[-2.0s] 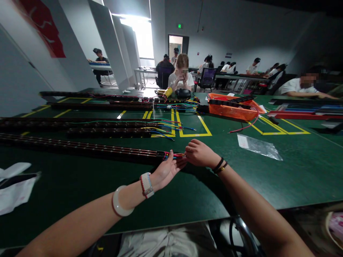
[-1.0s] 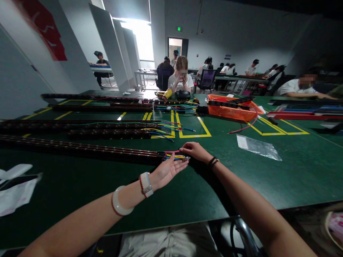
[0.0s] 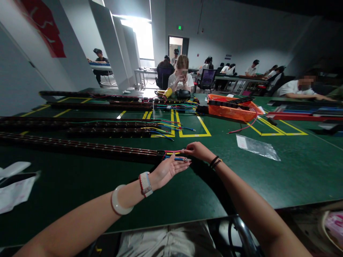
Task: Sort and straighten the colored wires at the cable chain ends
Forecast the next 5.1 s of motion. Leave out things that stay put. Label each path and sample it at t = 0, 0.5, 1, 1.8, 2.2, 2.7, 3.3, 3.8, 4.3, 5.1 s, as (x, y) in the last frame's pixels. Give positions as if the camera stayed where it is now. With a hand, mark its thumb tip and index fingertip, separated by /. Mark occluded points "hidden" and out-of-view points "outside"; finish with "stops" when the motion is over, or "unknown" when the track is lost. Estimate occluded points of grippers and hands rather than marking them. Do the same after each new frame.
black cable chain with colored wires and end bracket: (88, 146) (87, 147) (85, 147) (70, 146) (60, 138) (59, 133) (63, 134) (67, 129) (70, 125) (70, 125)
black cable chain with colored wires and white zip tie: (108, 107) (108, 107) (108, 107) (108, 107) (108, 107) (108, 107) (108, 107) (108, 107) (108, 104) (94, 93)
left hand: (176, 154)/(187, 160) (176, 154)/(185, 155) (191, 168)/(193, 194) (191, 172)/(193, 200) (161, 144)/(165, 146) (95, 137)/(77, 139) (96, 137)/(78, 139) (102, 132)/(89, 133) (100, 134)/(85, 135) (92, 127)/(81, 127)
right hand: (180, 151)/(188, 155) (181, 160)/(189, 167) (179, 159)/(188, 165) (170, 155)/(173, 151) (172, 141)/(173, 139) (172, 132)/(173, 131) (172, 136)/(172, 135) (172, 133)/(173, 131) (167, 118)/(166, 115) (161, 85)/(159, 85)

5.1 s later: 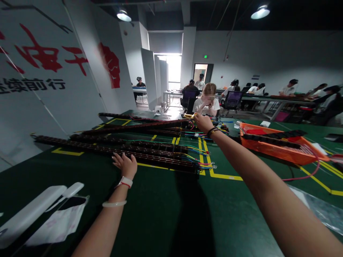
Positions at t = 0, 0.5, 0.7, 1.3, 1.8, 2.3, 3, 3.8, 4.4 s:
black cable chain with colored wires and white zip tie: (140, 127) (139, 139) (140, 142) (122, 173) (114, 169) (113, 172) (113, 171) (117, 170) (121, 170)
left hand: (132, 156)/(124, 153) (128, 138)/(136, 136) (129, 140)/(136, 139) (119, 178)/(122, 176) (124, 192)/(128, 186) (193, 230)/(197, 248) (190, 195)/(198, 197) (187, 192)/(193, 196) (187, 193)/(193, 196)
right hand: (196, 120)/(194, 119) (192, 147)/(190, 146) (195, 154)/(191, 149) (197, 195)/(189, 189) (187, 190)/(182, 185) (188, 198)/(188, 192) (189, 197)/(192, 201) (196, 212)/(197, 201) (202, 188)/(206, 190)

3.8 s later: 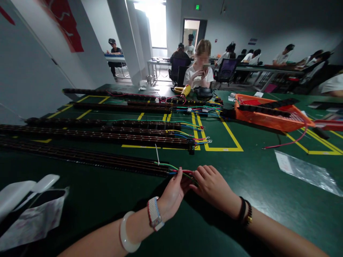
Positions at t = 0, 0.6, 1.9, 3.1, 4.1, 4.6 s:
left hand: (183, 168)/(189, 171) (182, 170)/(188, 172) (185, 170)/(192, 174) (198, 183)/(199, 194) (195, 180)/(200, 180) (183, 169)/(187, 166)
right hand: (192, 185)/(193, 176) (198, 163)/(202, 164) (195, 170)/(203, 173) (200, 179)/(207, 180) (183, 170)/(190, 171) (187, 176)/(182, 168)

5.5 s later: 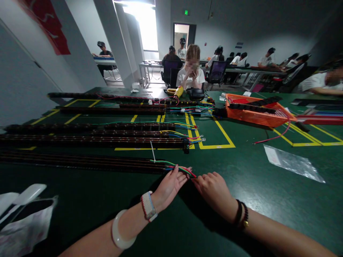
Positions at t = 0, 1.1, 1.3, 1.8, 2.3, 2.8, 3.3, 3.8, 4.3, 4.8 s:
left hand: (179, 166)/(186, 168) (180, 166)/(186, 168) (180, 167)/(186, 168) (181, 167)/(185, 170) (181, 167)/(187, 170) (181, 165)/(189, 169) (193, 178)/(193, 191) (193, 178)/(193, 192) (192, 176)/(193, 188) (179, 167)/(184, 166)
right hand: (196, 181)/(200, 184) (193, 164)/(200, 161) (191, 167)/(200, 168) (188, 167)/(195, 172) (189, 168)/(201, 172) (197, 176)/(198, 178) (195, 175)/(201, 177) (193, 168)/(193, 162) (181, 171)/(185, 170) (183, 169)/(183, 169)

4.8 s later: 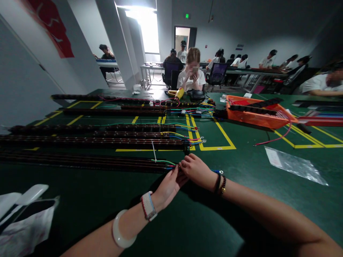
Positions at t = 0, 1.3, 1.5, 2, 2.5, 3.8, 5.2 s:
black cable chain with colored wires and white zip tie: (88, 163) (73, 180) (71, 180) (77, 175) (79, 176) (76, 179) (74, 174)
left hand: (180, 168)/(184, 167) (180, 167)/(188, 173) (180, 166)/(189, 174) (182, 169)/(188, 173) (182, 169)/(188, 175) (185, 173)/(193, 183) (188, 176)/(194, 183)
right hand: (183, 170)/(183, 171) (193, 190)/(198, 190) (195, 181)/(198, 182) (195, 163)/(203, 166) (190, 176)/(196, 179) (198, 184)/(190, 180) (180, 170)/(185, 172)

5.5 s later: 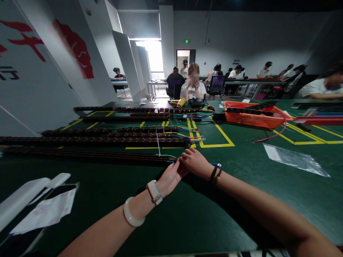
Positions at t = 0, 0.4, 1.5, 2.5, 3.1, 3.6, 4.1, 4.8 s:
left hand: (181, 161)/(185, 161) (181, 161)/(183, 160) (181, 159)/(187, 162) (184, 163)/(187, 162) (182, 161)/(187, 162) (181, 162)/(187, 164) (182, 161)/(187, 165) (193, 169)/(195, 175)
right hand: (182, 162)/(183, 163) (184, 167)/(179, 160) (194, 176)/(198, 179) (194, 154)/(198, 153) (194, 163)/(194, 166) (192, 163)/(193, 164) (193, 177)/(194, 176) (197, 166)/(195, 169)

